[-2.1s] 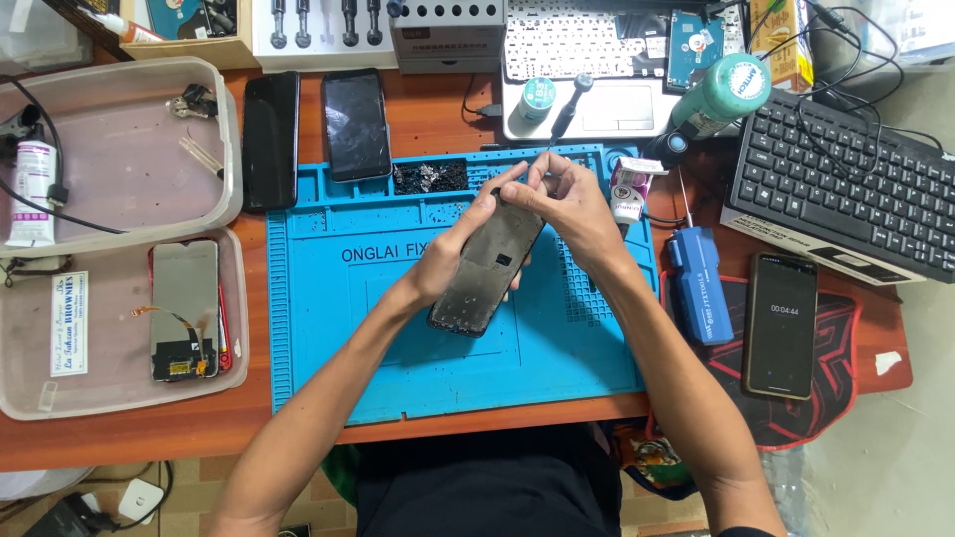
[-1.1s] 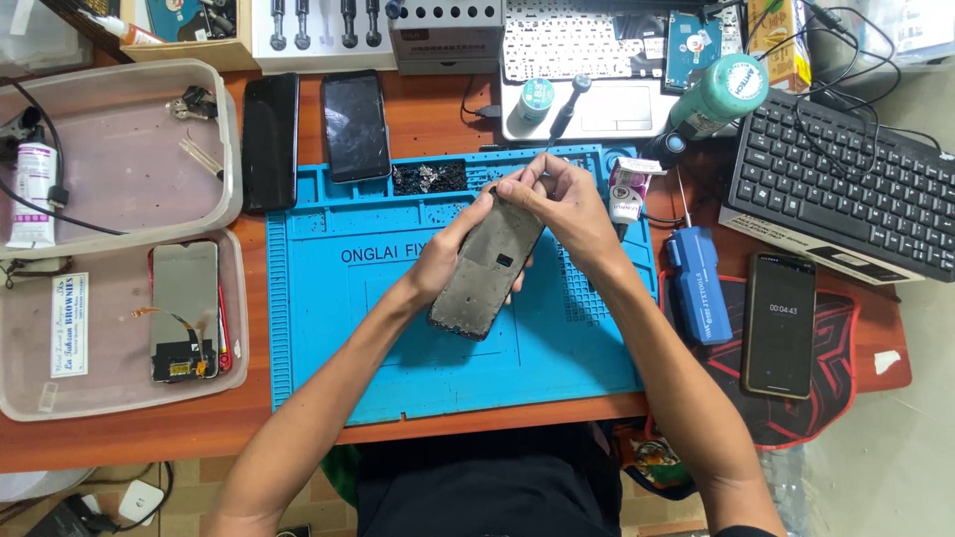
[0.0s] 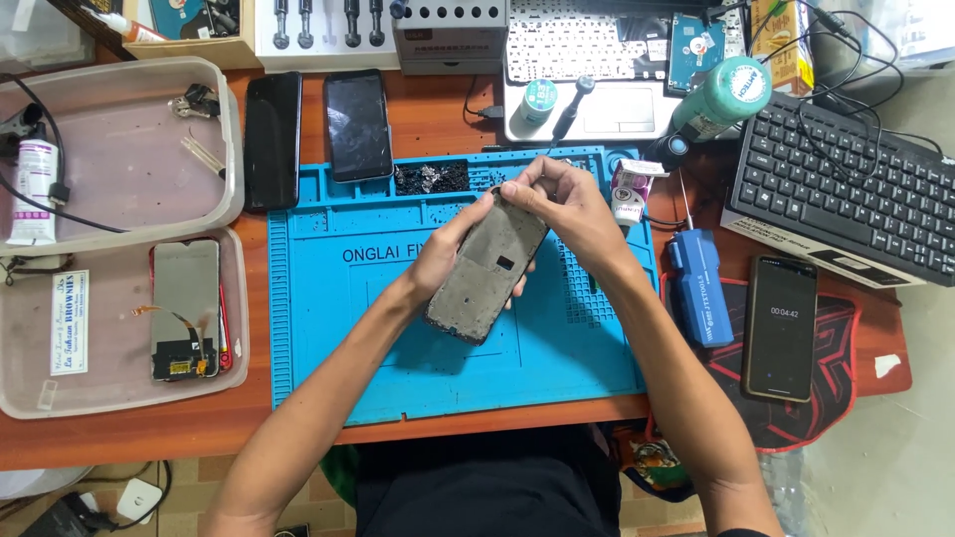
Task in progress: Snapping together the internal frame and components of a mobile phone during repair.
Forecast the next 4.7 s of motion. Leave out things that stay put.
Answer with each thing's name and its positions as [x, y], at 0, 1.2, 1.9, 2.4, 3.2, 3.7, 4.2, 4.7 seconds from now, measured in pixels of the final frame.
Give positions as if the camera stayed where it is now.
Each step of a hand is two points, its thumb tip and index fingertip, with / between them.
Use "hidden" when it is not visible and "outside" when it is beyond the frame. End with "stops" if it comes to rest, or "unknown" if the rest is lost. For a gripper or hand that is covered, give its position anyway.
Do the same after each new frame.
left hand: [489, 203]/[535, 201] [489, 195]/[536, 182] [486, 201]/[526, 170] [474, 187]/[520, 167] [496, 201]/[531, 176] [492, 202]/[528, 171] [477, 195]/[516, 166] [487, 196]/[531, 180]
right hand: [496, 191]/[499, 191] [490, 185]/[505, 199] [493, 187]/[494, 201] [506, 191]/[490, 190] [495, 184]/[520, 224] [494, 184]/[513, 219] [499, 188]/[499, 211] [496, 185]/[516, 221]

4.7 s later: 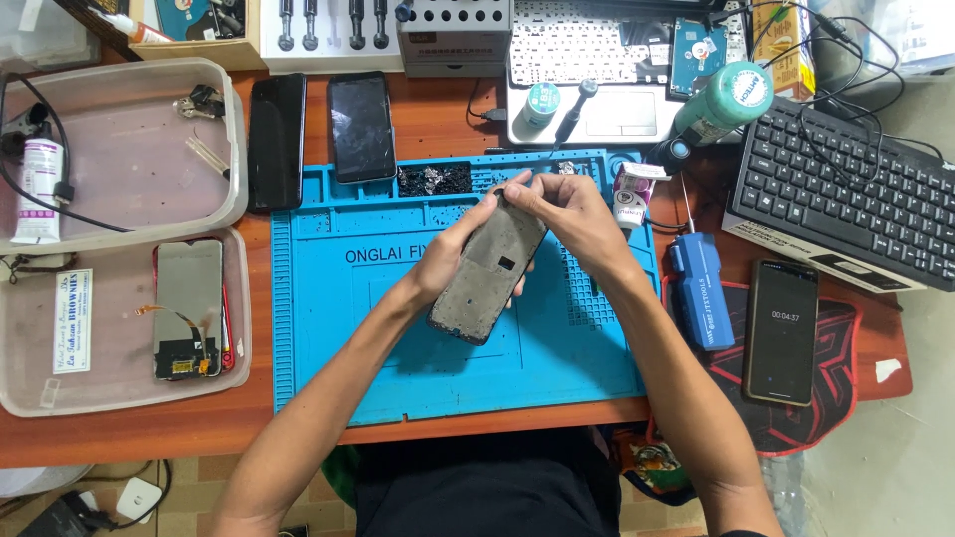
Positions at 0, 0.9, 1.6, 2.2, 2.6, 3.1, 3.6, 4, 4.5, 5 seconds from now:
left hand: [491, 198]/[535, 183] [489, 204]/[521, 180] [511, 205]/[541, 181] [511, 209]/[542, 180] [502, 204]/[536, 173] [478, 198]/[513, 169] [484, 207]/[536, 217] [488, 209]/[525, 203] [482, 201]/[520, 182] [484, 202]/[517, 178]
right hand: [500, 188]/[519, 223] [502, 186]/[512, 176] [509, 184]/[512, 190] [510, 187]/[513, 192] [514, 187]/[515, 194] [536, 175]/[529, 185] [504, 188]/[496, 179] [510, 192]/[500, 181] [513, 197]/[509, 187] [516, 197]/[509, 190]

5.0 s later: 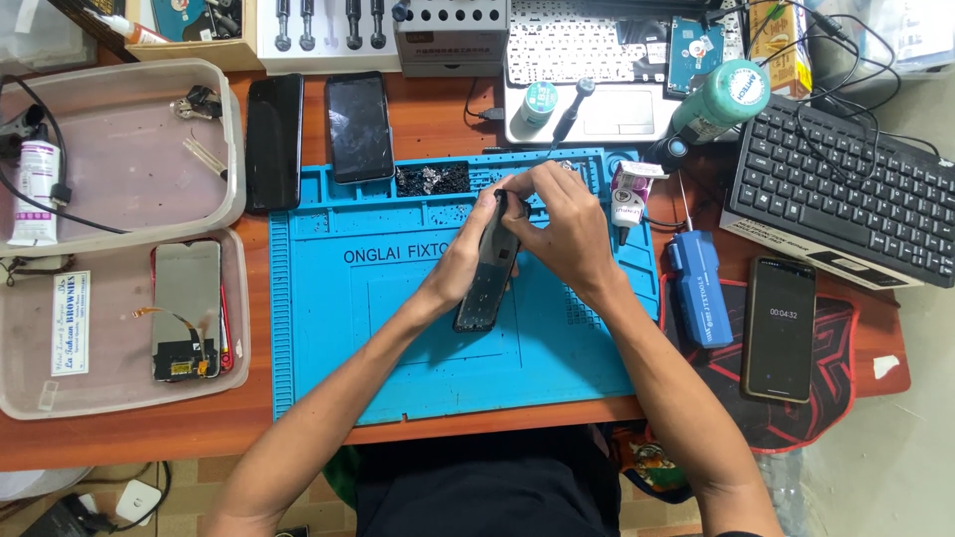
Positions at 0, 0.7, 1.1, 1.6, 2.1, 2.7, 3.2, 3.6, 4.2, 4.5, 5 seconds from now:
left hand: [481, 203]/[514, 178] [487, 203]/[515, 178] [485, 203]/[513, 176] [494, 204]/[522, 175] [496, 206]/[525, 178] [503, 215]/[529, 184] [501, 213]/[528, 178] [500, 213]/[526, 176] [469, 190]/[509, 156] [465, 189]/[511, 156] [471, 193]/[516, 161]
right hand: [513, 197]/[507, 190] [511, 198]/[508, 197] [511, 199]/[510, 199] [514, 201]/[516, 204] [519, 211]/[523, 205] [525, 218]/[526, 209] [525, 208]/[529, 207] [528, 204]/[528, 207] [537, 187]/[531, 184] [525, 187]/[518, 181] [515, 190]/[510, 182]

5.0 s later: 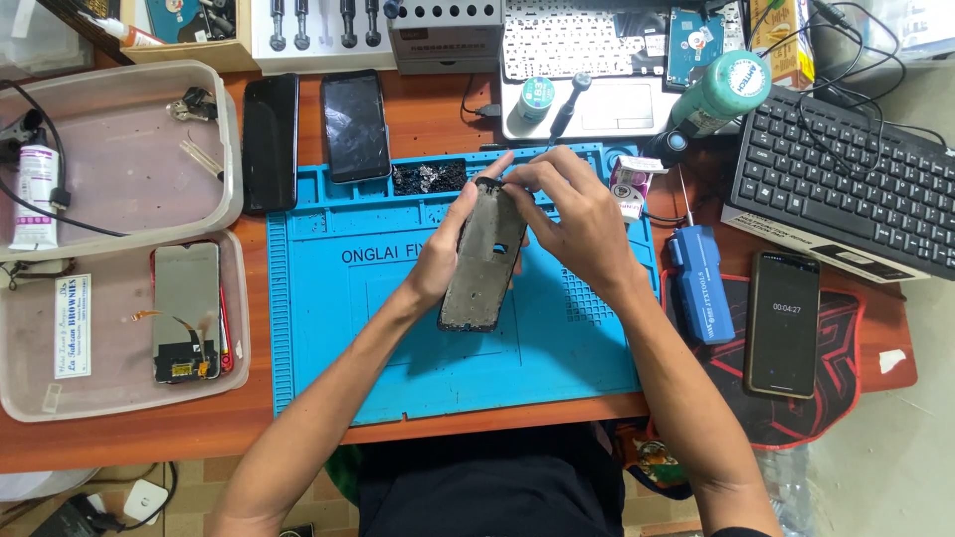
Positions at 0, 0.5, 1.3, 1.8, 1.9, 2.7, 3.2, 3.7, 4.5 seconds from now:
left hand: [466, 189]/[512, 156] [479, 199]/[508, 163] [482, 195]/[510, 155] [483, 202]/[509, 161] [482, 204]/[510, 162] [483, 204]/[511, 162] [484, 203]/[511, 161] [487, 201]/[513, 155] [461, 185]/[511, 154]

